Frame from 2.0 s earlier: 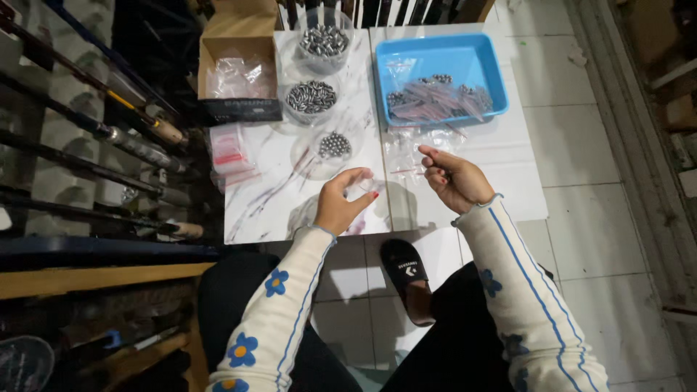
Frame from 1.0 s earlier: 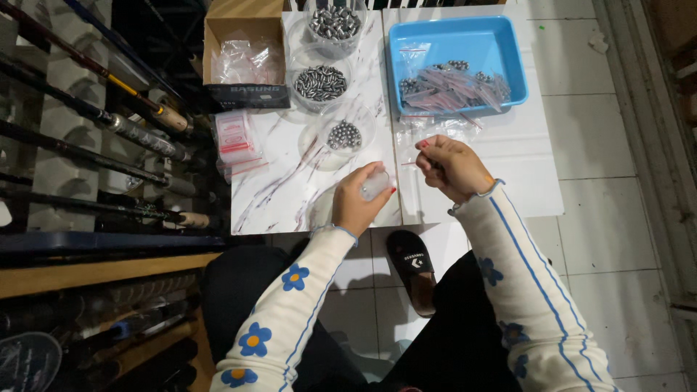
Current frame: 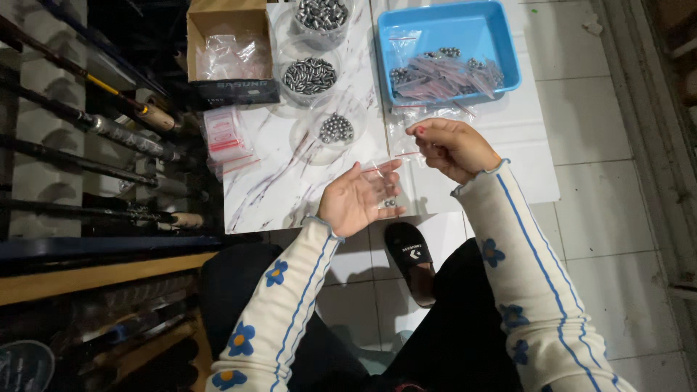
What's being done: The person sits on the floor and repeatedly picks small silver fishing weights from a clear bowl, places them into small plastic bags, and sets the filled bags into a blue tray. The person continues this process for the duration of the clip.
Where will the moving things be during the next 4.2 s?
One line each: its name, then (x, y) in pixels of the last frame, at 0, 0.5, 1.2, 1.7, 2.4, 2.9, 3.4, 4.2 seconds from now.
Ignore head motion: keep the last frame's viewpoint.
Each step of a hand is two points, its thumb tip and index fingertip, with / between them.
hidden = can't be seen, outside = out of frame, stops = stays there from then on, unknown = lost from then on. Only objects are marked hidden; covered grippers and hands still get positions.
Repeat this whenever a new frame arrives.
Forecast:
left hand: (358, 163)/(400, 163) (375, 166)/(415, 179) stops
right hand: (419, 132)/(414, 132) (399, 171)/(393, 166) (398, 169)/(395, 171) (410, 141)/(411, 153) (413, 152)/(400, 152) (407, 153)/(401, 146) (411, 148)/(403, 145) (426, 141)/(414, 132)

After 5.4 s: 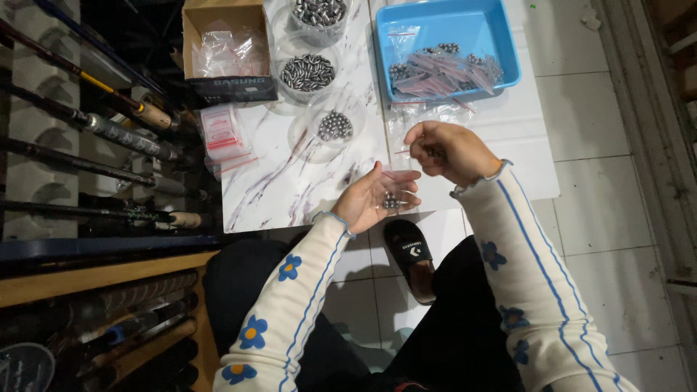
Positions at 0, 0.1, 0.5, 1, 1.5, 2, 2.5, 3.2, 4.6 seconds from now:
small clear zip bag: (393, 191) (393, 190) (394, 190) (394, 185) (393, 176) (389, 177) (392, 178) (390, 175) (457, 104)
small clear zip bag: (403, 42) (403, 42) (403, 42) (403, 42) (403, 42) (403, 42) (403, 42) (403, 42) (405, 28)
left hand: (376, 161)/(417, 174) (375, 161)/(415, 174) (376, 161)/(415, 174) (385, 171)/(407, 159) (383, 166)/(383, 162) (385, 171)/(386, 173) (388, 172)/(386, 172) (380, 170)/(378, 170) (401, 39)/(395, 30)
right hand: (422, 139)/(408, 140) (423, 135)/(411, 134) (402, 158)/(396, 163) (401, 175)/(402, 172) (401, 175)/(404, 171) (391, 179)/(394, 173) (394, 177)/(397, 174) (397, 176)/(404, 169) (469, 94)/(475, 89)

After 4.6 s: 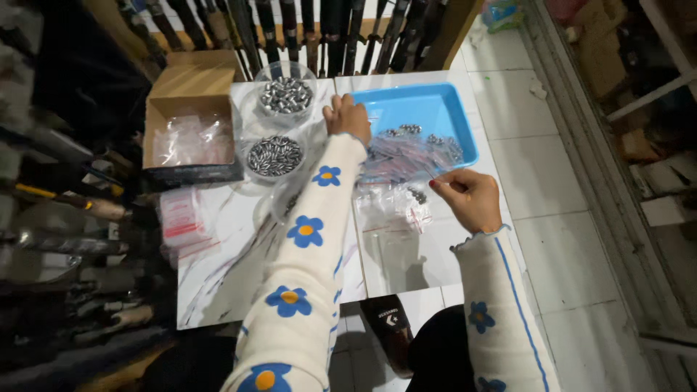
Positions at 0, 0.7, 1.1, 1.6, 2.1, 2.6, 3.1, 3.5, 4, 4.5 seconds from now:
small clear zip bag: (419, 194) (386, 156) (396, 155) hidden hidden hidden hidden hidden hidden hidden
small clear zip bag: (368, 117) (369, 192) (369, 220) (369, 245) (321, 258) (314, 262) (309, 262) (310, 255) (324, 266) (330, 288)
handful of round silver weights: hidden hidden (481, 194) (431, 235) (396, 241) (373, 234) (371, 238) (377, 247) hidden hidden
left hand: (366, 123)/(360, 115) (376, 196)/(378, 177) (369, 226)/(371, 223) (365, 226)/(362, 223) (311, 242)/(313, 243) (308, 245)/(314, 248) (308, 246)/(313, 249) (309, 244)/(312, 242) (330, 253)/(327, 248) (352, 289)/(340, 253)
right hand: (431, 183)/(436, 178) (395, 141)/(397, 137) (488, 171)/(488, 162) (425, 215)/(414, 196) (393, 215)/(376, 203) (366, 230)/(349, 199) (369, 225)/(348, 206) (363, 218)/(355, 231) (339, 256)/(337, 254) (343, 269)/(347, 268)

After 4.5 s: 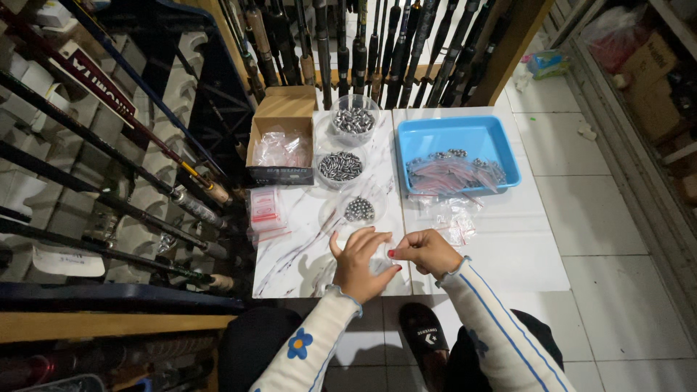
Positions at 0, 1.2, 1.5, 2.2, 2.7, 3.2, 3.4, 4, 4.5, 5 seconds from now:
small clear zip bag: (382, 257) (390, 278) (388, 255) (402, 285) (406, 287) (403, 278) (398, 264) stops
left hand: (398, 269)/(391, 236) (409, 296)/(405, 264) (384, 241)/(393, 242) (394, 263)/(419, 268) (398, 262)/(426, 270) (395, 251)/(422, 260) (384, 237)/(418, 249) (391, 246)/(413, 245) (383, 240)/(413, 243) (386, 241)/(415, 246)
right hand: (391, 254)/(394, 254) (403, 273)/(409, 271) (424, 218)/(423, 225) (415, 253)/(410, 246) (425, 254)/(419, 249) (431, 233)/(419, 229) (423, 227)/(419, 224) (406, 230)/(405, 227) (422, 220)/(412, 214) (432, 220)/(419, 203)

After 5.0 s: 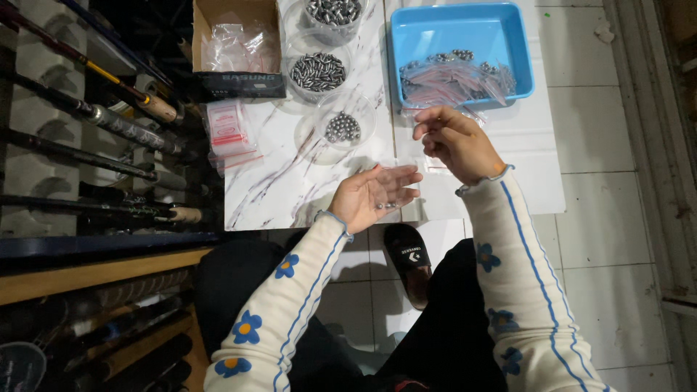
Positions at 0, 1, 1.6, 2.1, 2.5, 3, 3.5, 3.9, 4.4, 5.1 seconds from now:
small clear zip bag: (388, 189) (389, 191) (387, 188) (388, 189) (317, 161) (250, 159) (250, 155) (259, 153) (269, 152) (274, 154)
left hand: (378, 164)/(413, 169) (384, 171)/(415, 172) (375, 166)/(407, 167) (378, 167)/(407, 168) (294, 137)/(332, 127) (213, 135)/(250, 108) (212, 134)/(247, 106) (223, 130)/(257, 106) (236, 129)/(271, 105) (242, 131)/(276, 110)
right hand: (434, 137)/(420, 116) (416, 135)/(401, 128) (394, 157)/(381, 149) (393, 167)/(374, 151) (377, 112)/(373, 98) (335, 131)/(335, 128) (307, 142)/(332, 143) (315, 150)/(336, 147) (335, 94)/(339, 114) (342, 96)/(340, 84)

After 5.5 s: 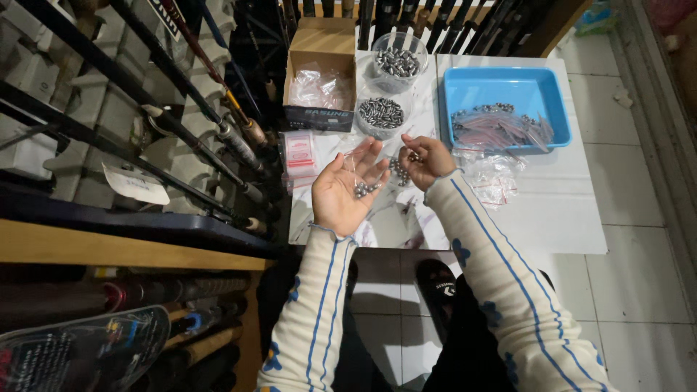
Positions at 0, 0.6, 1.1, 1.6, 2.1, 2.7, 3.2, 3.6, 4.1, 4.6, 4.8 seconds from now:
small clear zip bag: (363, 175) (365, 176) (379, 179) (433, 202) (440, 206) (438, 204) (435, 202) (437, 204) (436, 203) (460, 205) (468, 206)
left hand: (341, 155)/(370, 140) (343, 155)/(370, 141) (360, 160)/(387, 147) (424, 187)/(450, 182) (428, 186)/(455, 180) (430, 187)/(455, 183) (429, 185)/(454, 180) (431, 187)/(453, 184) (425, 183)/(452, 189) (461, 201)/(459, 197) (466, 201)/(464, 202)
right hand: (409, 142)/(402, 138) (407, 148)/(398, 141) (416, 140)/(411, 147) (448, 174)/(445, 162) (474, 157)/(459, 149) (454, 172)/(455, 172) (470, 149)/(462, 152) (446, 161)/(443, 165) (454, 195)/(451, 179) (463, 205)/(467, 197) (470, 206)/(473, 201)

